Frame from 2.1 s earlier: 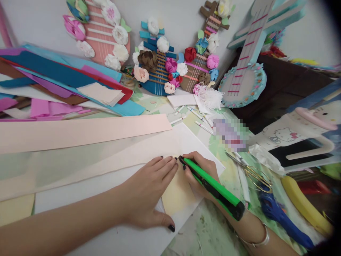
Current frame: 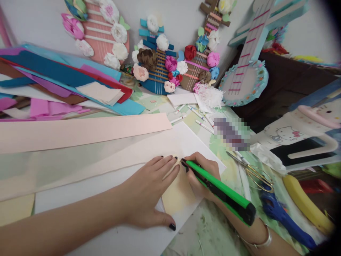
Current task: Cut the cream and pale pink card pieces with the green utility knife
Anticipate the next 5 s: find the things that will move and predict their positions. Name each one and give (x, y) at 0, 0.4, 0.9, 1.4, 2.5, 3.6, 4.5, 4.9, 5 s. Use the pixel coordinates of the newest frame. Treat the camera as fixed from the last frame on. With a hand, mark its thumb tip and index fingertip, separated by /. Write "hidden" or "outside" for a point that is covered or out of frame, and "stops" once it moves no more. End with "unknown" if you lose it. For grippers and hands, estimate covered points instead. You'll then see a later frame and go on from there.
green utility knife: (218, 188) (219, 191) (221, 192) (222, 193) (229, 196) (231, 200) (230, 197) (226, 213) (225, 216)
left hand: (177, 231)/(181, 168) (177, 230)/(182, 167) (178, 231)/(181, 168) (176, 230)/(181, 168) (175, 229)/(182, 171) (175, 229)/(184, 173) stops
right hand: (189, 171)/(187, 167) (190, 171)/(187, 165) (191, 172)/(187, 167) (193, 173)/(188, 169) (196, 178)/(191, 174) (196, 180)/(191, 175) (196, 179)/(192, 176) (195, 187)/(190, 179) (194, 188)/(190, 180)

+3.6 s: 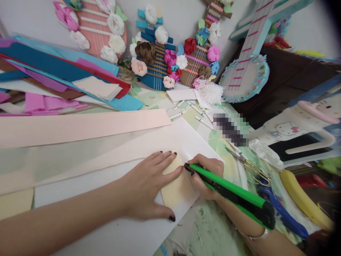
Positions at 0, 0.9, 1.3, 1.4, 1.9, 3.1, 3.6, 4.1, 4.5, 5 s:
green utility knife: (230, 193) (229, 191) (224, 206) (223, 209) (226, 213) (233, 219) (237, 224) (242, 232) (245, 237) (247, 247)
left hand: (175, 221)/(183, 168) (175, 220)/(183, 168) (175, 219)/(183, 169) (175, 218)/(183, 169) (175, 216)/(183, 170) (174, 217)/(185, 172) (174, 217)/(186, 173) (174, 216)/(185, 173) (174, 215)/(185, 173) (173, 214)/(190, 182)
right hand: (196, 174)/(190, 170) (195, 174)/(191, 171) (194, 181)/(190, 173) (193, 182)/(189, 175) (195, 185)/(191, 179) (201, 188)/(195, 183) (203, 192)/(196, 186) (202, 194)/(196, 189) (205, 197)/(197, 192) (206, 200)/(199, 195)

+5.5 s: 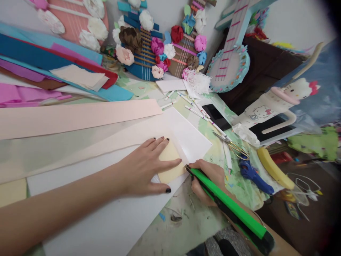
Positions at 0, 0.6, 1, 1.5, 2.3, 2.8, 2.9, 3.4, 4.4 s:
green utility knife: (230, 206) (235, 211) (236, 212) (230, 153) (173, 124) stops
right hand: (198, 179)/(191, 172) (199, 181)/(192, 175) (201, 182)/(193, 177) (197, 146)/(197, 133) (159, 131)/(159, 128) (161, 128)/(159, 128) stops

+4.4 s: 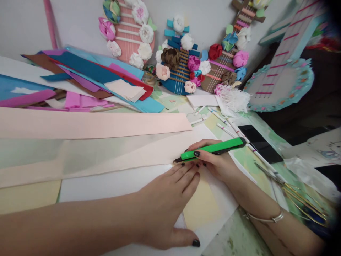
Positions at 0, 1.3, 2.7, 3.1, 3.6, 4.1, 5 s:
green utility knife: (210, 151) (214, 150) (228, 146) (214, 145) (210, 151) stops
right hand: (194, 152)/(190, 150) (200, 152)/(202, 153) (214, 147)/(217, 147) (211, 141)/(206, 142) (202, 152)/(196, 150) stops

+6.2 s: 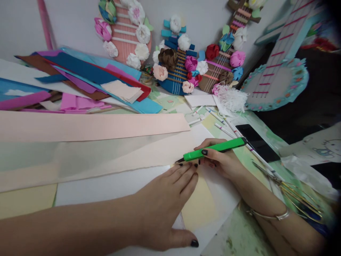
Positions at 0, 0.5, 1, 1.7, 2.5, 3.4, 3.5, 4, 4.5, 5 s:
green utility knife: (212, 151) (214, 150) (215, 149) (218, 148) (220, 148) (222, 147) stops
right hand: (201, 150)/(198, 152) (202, 150)/(200, 151) (204, 149)/(202, 151) (207, 149)/(204, 150) (210, 148)/(207, 149) (212, 146)/(209, 148) (212, 146)/(208, 148) (210, 149)/(208, 150) stops

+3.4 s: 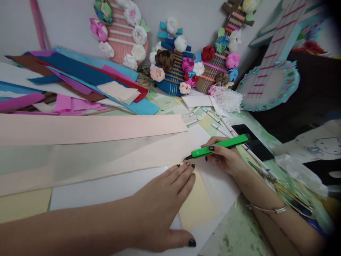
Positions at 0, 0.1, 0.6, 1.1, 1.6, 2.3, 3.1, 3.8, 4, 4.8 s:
green utility knife: (218, 147) (218, 147) (218, 148) (219, 148) (219, 148) (221, 147) (222, 147) (224, 146) stops
right hand: (209, 147)/(205, 149) (208, 147)/(204, 148) (207, 149)/(204, 150) (209, 149)/(206, 150) (209, 149)/(206, 150) (211, 149)/(208, 149) (213, 148)/(210, 148) (216, 147)/(214, 148) (216, 146)/(215, 148) (218, 145)/(217, 148)

